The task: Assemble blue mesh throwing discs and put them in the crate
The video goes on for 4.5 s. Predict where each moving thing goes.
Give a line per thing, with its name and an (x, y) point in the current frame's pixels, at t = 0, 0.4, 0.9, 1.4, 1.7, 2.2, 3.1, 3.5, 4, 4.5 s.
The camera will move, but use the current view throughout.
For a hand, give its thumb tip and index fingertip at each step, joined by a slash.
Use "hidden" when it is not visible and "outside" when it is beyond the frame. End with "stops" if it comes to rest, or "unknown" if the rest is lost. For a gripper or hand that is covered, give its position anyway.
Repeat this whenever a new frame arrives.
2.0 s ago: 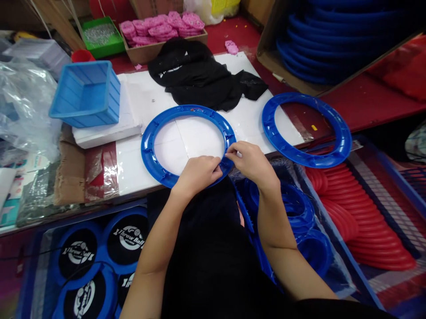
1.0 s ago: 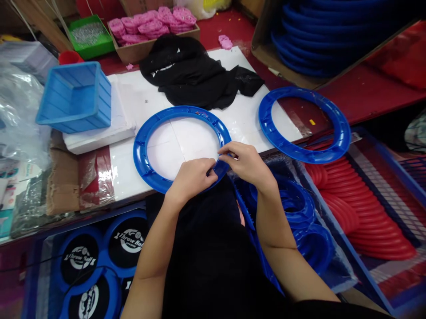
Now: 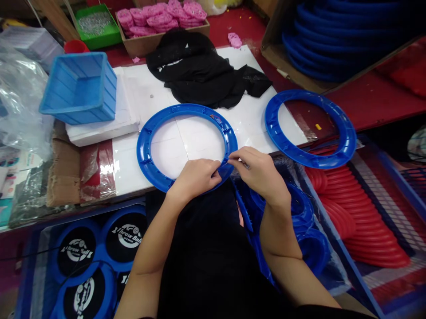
left hand: (215, 172)/(214, 177) (215, 173)/(214, 178) (214, 172)/(211, 178) (221, 166)/(217, 166) (217, 170)/(214, 176) (220, 169)/(214, 175) (220, 167)/(216, 174) (223, 170)/(217, 173) (222, 164)/(220, 166) (222, 164)/(219, 168)
right hand: (230, 160)/(226, 163) (227, 159)/(227, 162) (228, 159)/(228, 164) (228, 163)/(230, 167) (234, 159)/(235, 163) (228, 159)/(228, 163) (230, 153)/(230, 159) (232, 158)/(229, 165) (233, 165)/(227, 170) (232, 148)/(229, 153)

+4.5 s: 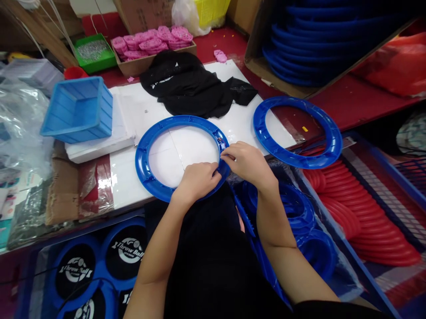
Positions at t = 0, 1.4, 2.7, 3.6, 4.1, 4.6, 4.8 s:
blue plastic ring: (183, 159) (182, 160) (192, 152) stops
left hand: (215, 171)/(214, 175) (213, 174)/(214, 177) (212, 180)/(211, 182) (213, 178)/(213, 181) stops
right hand: (224, 155)/(222, 160) (224, 157)/(222, 162) (223, 168)/(220, 175) (222, 186)/(219, 168) (215, 190)/(216, 173) stops

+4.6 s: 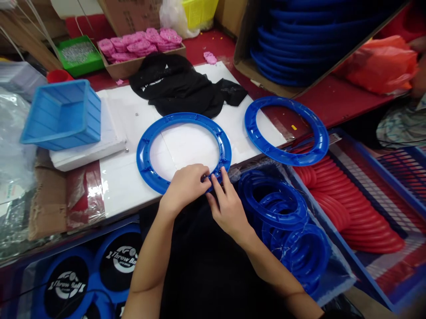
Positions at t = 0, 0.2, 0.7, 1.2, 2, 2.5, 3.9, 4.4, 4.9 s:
blue plastic ring: (184, 154) (184, 154) (185, 157) (184, 170) (189, 170) (188, 172) (182, 170) stops
black mesh disc with white logo: (159, 75) (159, 75) (159, 75) (159, 75) (151, 76) (153, 79) (190, 154) (199, 140) (171, 122)
left hand: (207, 179)/(206, 184) (206, 178)/(206, 184) (197, 197)/(194, 169) (194, 214)/(201, 191) (146, 141)/(148, 117) (147, 140)/(150, 115) (158, 201)/(145, 176) (156, 207)/(172, 188) (174, 134)/(169, 117)
right hand: (210, 195)/(211, 173) (209, 194)/(209, 174) (220, 186)/(226, 172) (229, 167)/(223, 157) (155, 75)/(153, 76) (157, 71)/(154, 67) (189, 130)/(190, 132) (191, 83)/(188, 111) (160, 99)/(158, 99)

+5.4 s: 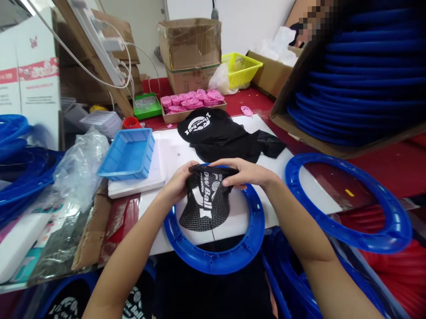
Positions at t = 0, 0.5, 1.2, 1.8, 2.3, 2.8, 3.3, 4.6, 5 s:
black mesh disc with white logo: (207, 196) (213, 204) (214, 211) (214, 217) (213, 215) (210, 204) stops
left hand: (203, 168)/(198, 170) (216, 194)/(212, 175) (193, 193)/(199, 180) (206, 202)/(205, 199) (198, 187)/(197, 188) (196, 175)/(200, 175) (194, 176)/(206, 171) (196, 175)/(205, 169) (195, 172)/(200, 172)
right hand: (221, 185)/(207, 167) (229, 194)/(226, 191) (208, 186)/(206, 181) (216, 186)/(217, 186) (213, 185)/(214, 188) (214, 172)/(209, 173) (214, 170)/(210, 172) (218, 171)/(210, 172) (207, 171)/(200, 171)

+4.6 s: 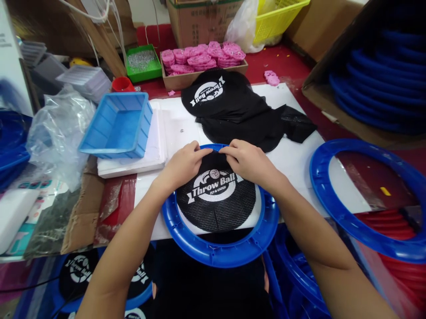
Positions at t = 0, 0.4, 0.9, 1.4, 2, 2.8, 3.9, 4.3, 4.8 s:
left hand: (201, 157)/(212, 151) (200, 153)/(206, 154) (199, 155)/(207, 156) (199, 155)/(206, 155) (198, 154)/(207, 154) (199, 156)/(204, 157) (197, 154)/(206, 152) (198, 154)/(202, 157) (196, 154)/(204, 156)
right hand: (228, 155)/(218, 154) (215, 154)/(206, 153) (220, 154)/(206, 154) (220, 153)/(206, 154) (219, 153)/(205, 154) (221, 154)/(205, 154) (217, 157)/(204, 154) stops

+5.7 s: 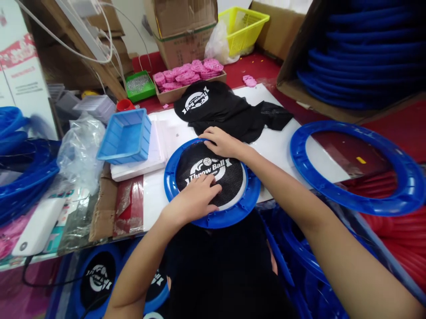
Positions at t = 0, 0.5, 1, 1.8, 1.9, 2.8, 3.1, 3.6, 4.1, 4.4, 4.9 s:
blue plastic ring: (212, 183) (213, 184) (214, 181) (215, 178) (215, 178) (211, 178) (216, 204) (230, 215) (226, 210) (224, 207) (223, 207)
black mesh disc with white logo: (209, 175) (210, 175) (212, 174) (213, 175) (213, 175) (216, 177) (214, 198) (224, 199) (220, 193) stops
left hand: (216, 207)/(218, 196) (215, 200)/(221, 198) (216, 206)/(221, 204) (214, 212)/(225, 212) (215, 212)/(224, 212) (217, 172)/(223, 168) (226, 182)/(222, 175) (207, 181)/(206, 179) (205, 168)/(205, 168) (206, 165)/(206, 165) (210, 160)/(214, 162)
right hand: (205, 142)/(196, 140) (227, 198)/(218, 191) (231, 204)/(223, 206) (232, 209)/(228, 213) (232, 209)/(228, 213) (241, 176)/(238, 162) (239, 175)/(228, 170) (217, 180)/(214, 177) (217, 168)/(217, 169) (217, 161)/(216, 161) (218, 157)/(215, 160)

